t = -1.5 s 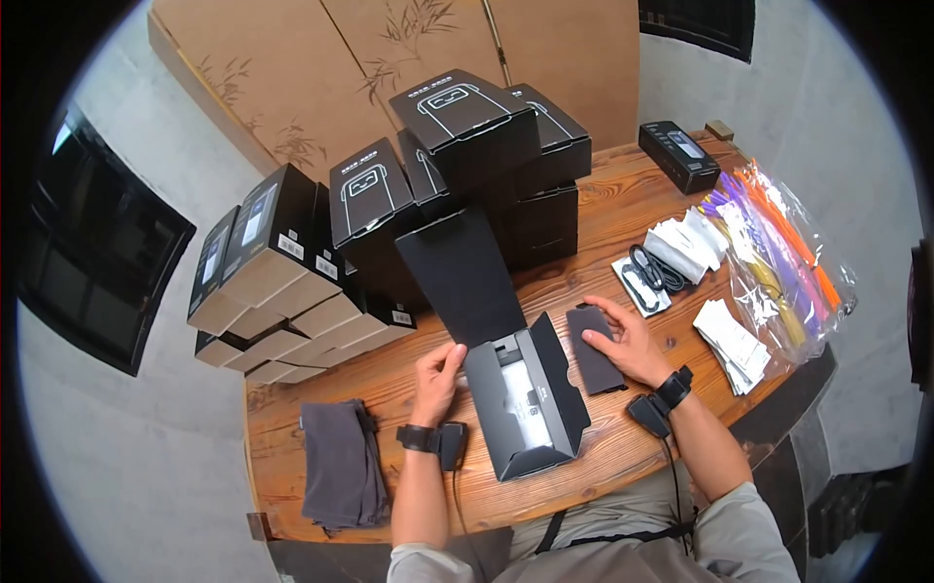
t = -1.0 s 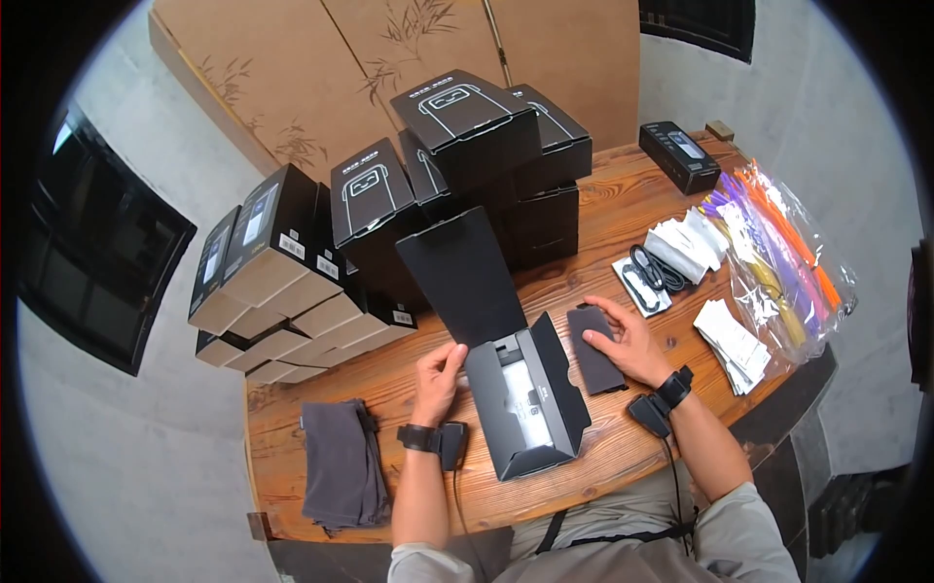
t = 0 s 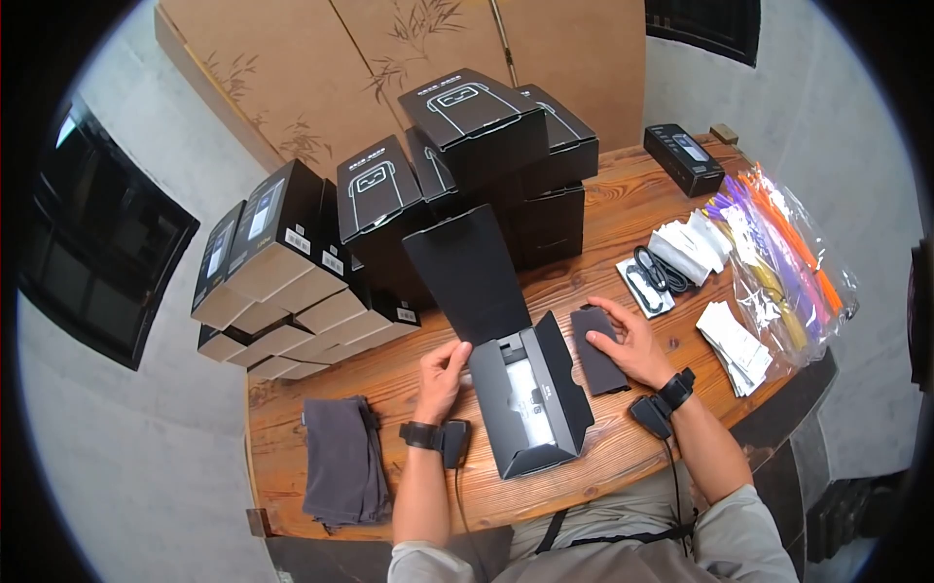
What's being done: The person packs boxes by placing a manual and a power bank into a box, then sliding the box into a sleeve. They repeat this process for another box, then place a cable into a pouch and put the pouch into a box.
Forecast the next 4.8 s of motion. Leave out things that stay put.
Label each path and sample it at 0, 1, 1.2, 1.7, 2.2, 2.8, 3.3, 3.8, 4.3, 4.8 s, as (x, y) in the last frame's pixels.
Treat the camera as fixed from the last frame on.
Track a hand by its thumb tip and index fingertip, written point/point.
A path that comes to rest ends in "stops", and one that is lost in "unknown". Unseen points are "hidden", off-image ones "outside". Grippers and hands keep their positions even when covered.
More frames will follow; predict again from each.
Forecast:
right hand: (592, 336)/(592, 300) (592, 338)/(591, 301) (590, 342)/(588, 306) (591, 341)/(589, 304) (610, 347)/(605, 316) outside outside outside outside (551, 444)/(540, 433)

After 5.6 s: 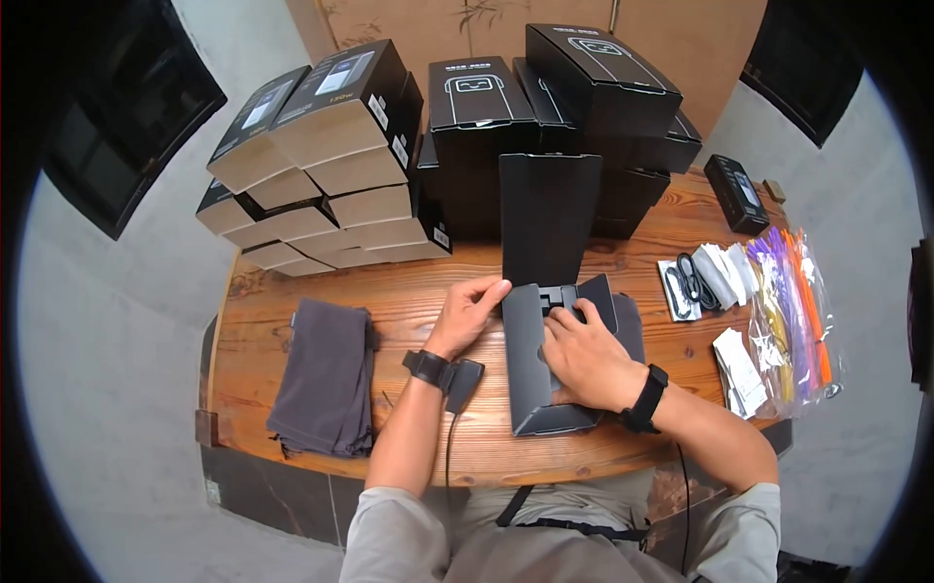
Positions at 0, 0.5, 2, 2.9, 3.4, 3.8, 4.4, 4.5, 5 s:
white paper packet: (553, 361) (550, 357) (683, 344) (712, 343) (704, 353) (761, 339) (779, 343) (757, 360) (750, 366)
right hand: (554, 388)/(553, 349) (560, 385)/(553, 358) (683, 356)/(682, 308) (702, 332)/(681, 329) (696, 344)/(683, 335) (757, 340)/(757, 322) (777, 356)/(782, 344) (763, 367)/(768, 356) (741, 378)/(747, 367)

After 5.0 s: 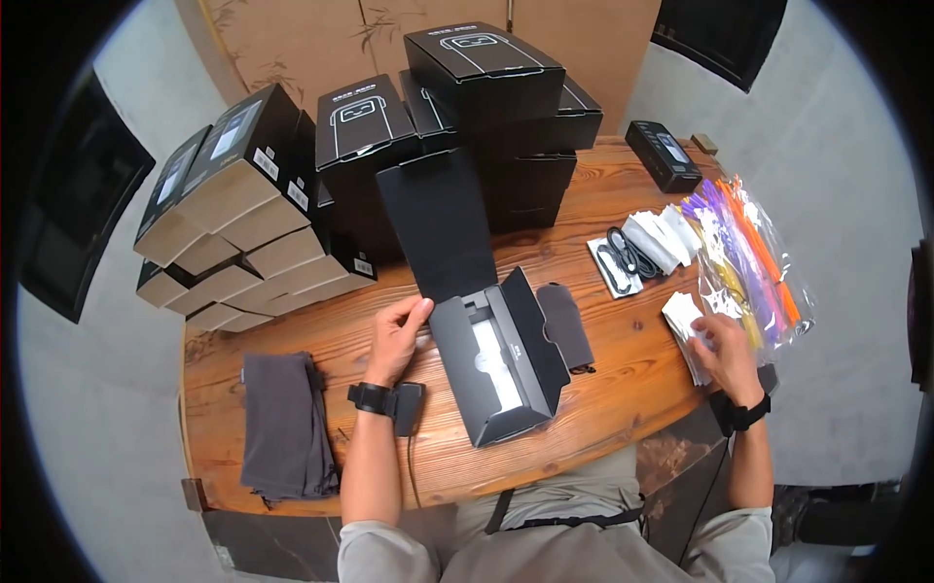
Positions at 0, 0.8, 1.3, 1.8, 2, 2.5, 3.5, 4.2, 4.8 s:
white paper packet: (496, 364) (496, 364) (496, 364) hidden hidden hidden (485, 394) (476, 362) (606, 322)
right hand: (697, 341)/(702, 328) (511, 375)/(508, 372) (485, 380)/(489, 370) (502, 409)/(494, 367) (498, 407)/(490, 367) (495, 406)/(494, 370) (493, 394)/(490, 367) (482, 368)/(472, 352) (599, 339)/(589, 310)

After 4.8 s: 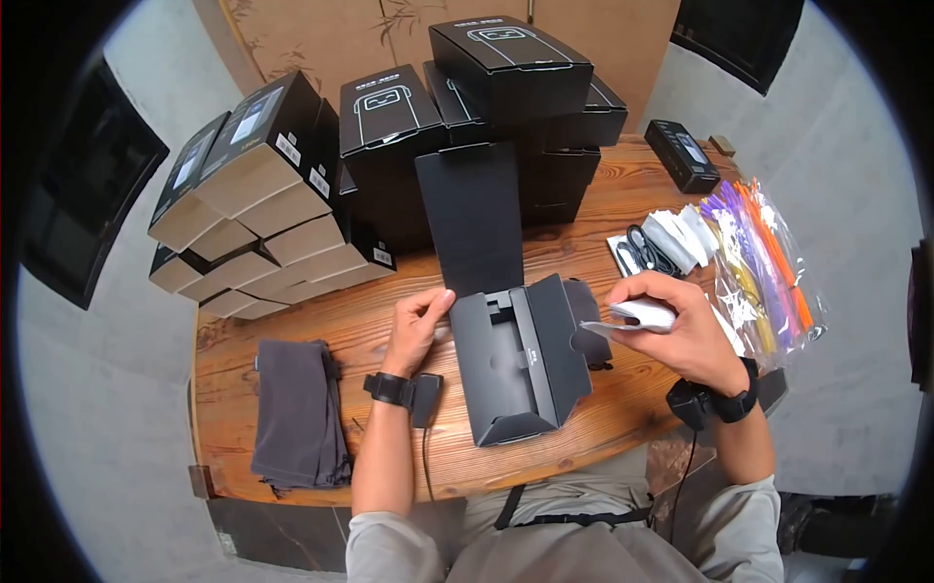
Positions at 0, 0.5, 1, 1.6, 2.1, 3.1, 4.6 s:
white paper packet: (636, 316) (659, 328) (638, 335) (652, 346) (716, 323) (710, 326) (706, 317)
stack of white paper packets: (728, 335) (728, 335) (728, 335) (728, 335) (728, 335) (713, 337) (709, 334)
right hand: (622, 335)/(614, 305) (666, 351)/(652, 284) (650, 354)/(650, 287) (662, 359)/(661, 330) (728, 322)/(730, 315) (707, 347)/(725, 307) (698, 341)/(719, 314)

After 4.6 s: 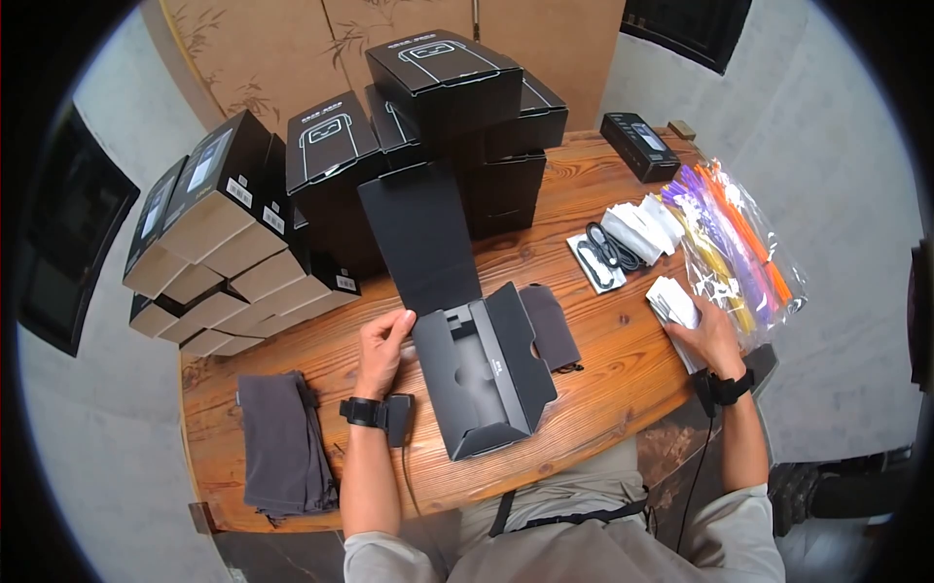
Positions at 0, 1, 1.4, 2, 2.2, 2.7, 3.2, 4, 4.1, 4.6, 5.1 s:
left hand: (411, 314)/(421, 317) (411, 314)/(421, 321) (411, 315)/(421, 319) (411, 315)/(421, 320) (411, 315)/(421, 319) (415, 322)/(421, 316) (416, 325)/(421, 312) (419, 324)/(422, 303) (416, 328)/(422, 309) (426, 335)/(431, 308) (428, 333)/(426, 299)
right hand: (670, 331)/(690, 301) (671, 323)/(687, 291) (682, 345)/(688, 290) (686, 345)/(701, 289) (677, 336)/(689, 289) (574, 406)/(567, 366) (527, 450)/(516, 378) (517, 451)/(492, 399) (522, 442)/(502, 393) (533, 423)/(532, 363) (537, 419)/(528, 369)

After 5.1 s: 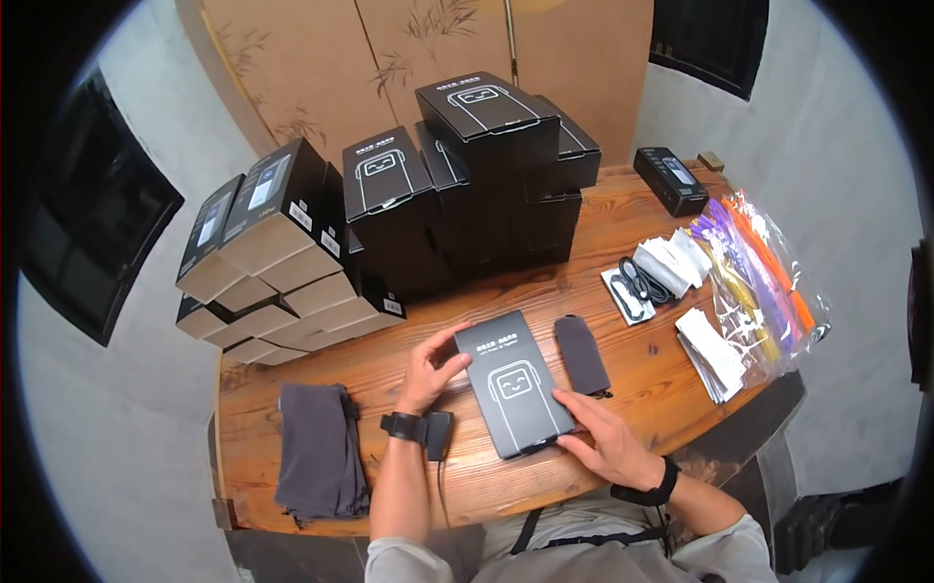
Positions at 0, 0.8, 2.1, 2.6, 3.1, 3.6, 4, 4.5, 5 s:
black cardboard box with robot drawing: (514, 383) (508, 385) (505, 387) (500, 389) (497, 388) (505, 389) (593, 340) (616, 118) (564, 108)
left hand: (470, 357)/(469, 325) (457, 347)/(460, 323) (460, 346)/(462, 324) (460, 347)/(463, 326) (447, 345)/(451, 325) (435, 342)/(449, 325) (455, 342)/(467, 332) stops
right hand: (566, 439)/(561, 392) (555, 438)/(558, 383) (546, 448)/(527, 431) (545, 452)/(530, 441) (546, 445)/(541, 402) (557, 429)/(548, 386) (686, 391)/(647, 340) (693, 137)/(666, 143) (608, 98)/(588, 119)

